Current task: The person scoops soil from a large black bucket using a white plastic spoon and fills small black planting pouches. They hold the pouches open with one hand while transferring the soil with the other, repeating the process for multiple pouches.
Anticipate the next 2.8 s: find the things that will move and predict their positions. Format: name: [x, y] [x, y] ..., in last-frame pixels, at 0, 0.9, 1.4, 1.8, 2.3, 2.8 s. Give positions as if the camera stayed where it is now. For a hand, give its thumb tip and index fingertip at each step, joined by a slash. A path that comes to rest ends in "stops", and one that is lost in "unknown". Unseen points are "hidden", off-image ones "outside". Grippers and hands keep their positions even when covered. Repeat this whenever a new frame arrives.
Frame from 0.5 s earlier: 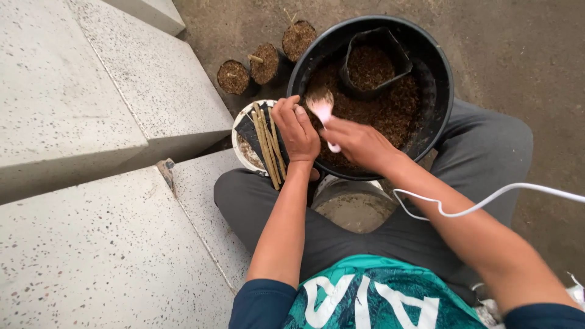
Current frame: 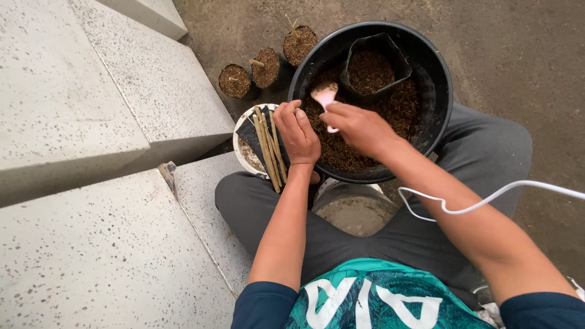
white plastic spoon: [327, 102] [322, 128] [345, 134] [336, 150] [337, 130] [356, 142]
right hand: [338, 123]/[321, 119] [341, 144]/[322, 148] [377, 147]/[349, 152] [355, 173]/[344, 168] [360, 147]/[334, 146] [370, 157]/[357, 153]

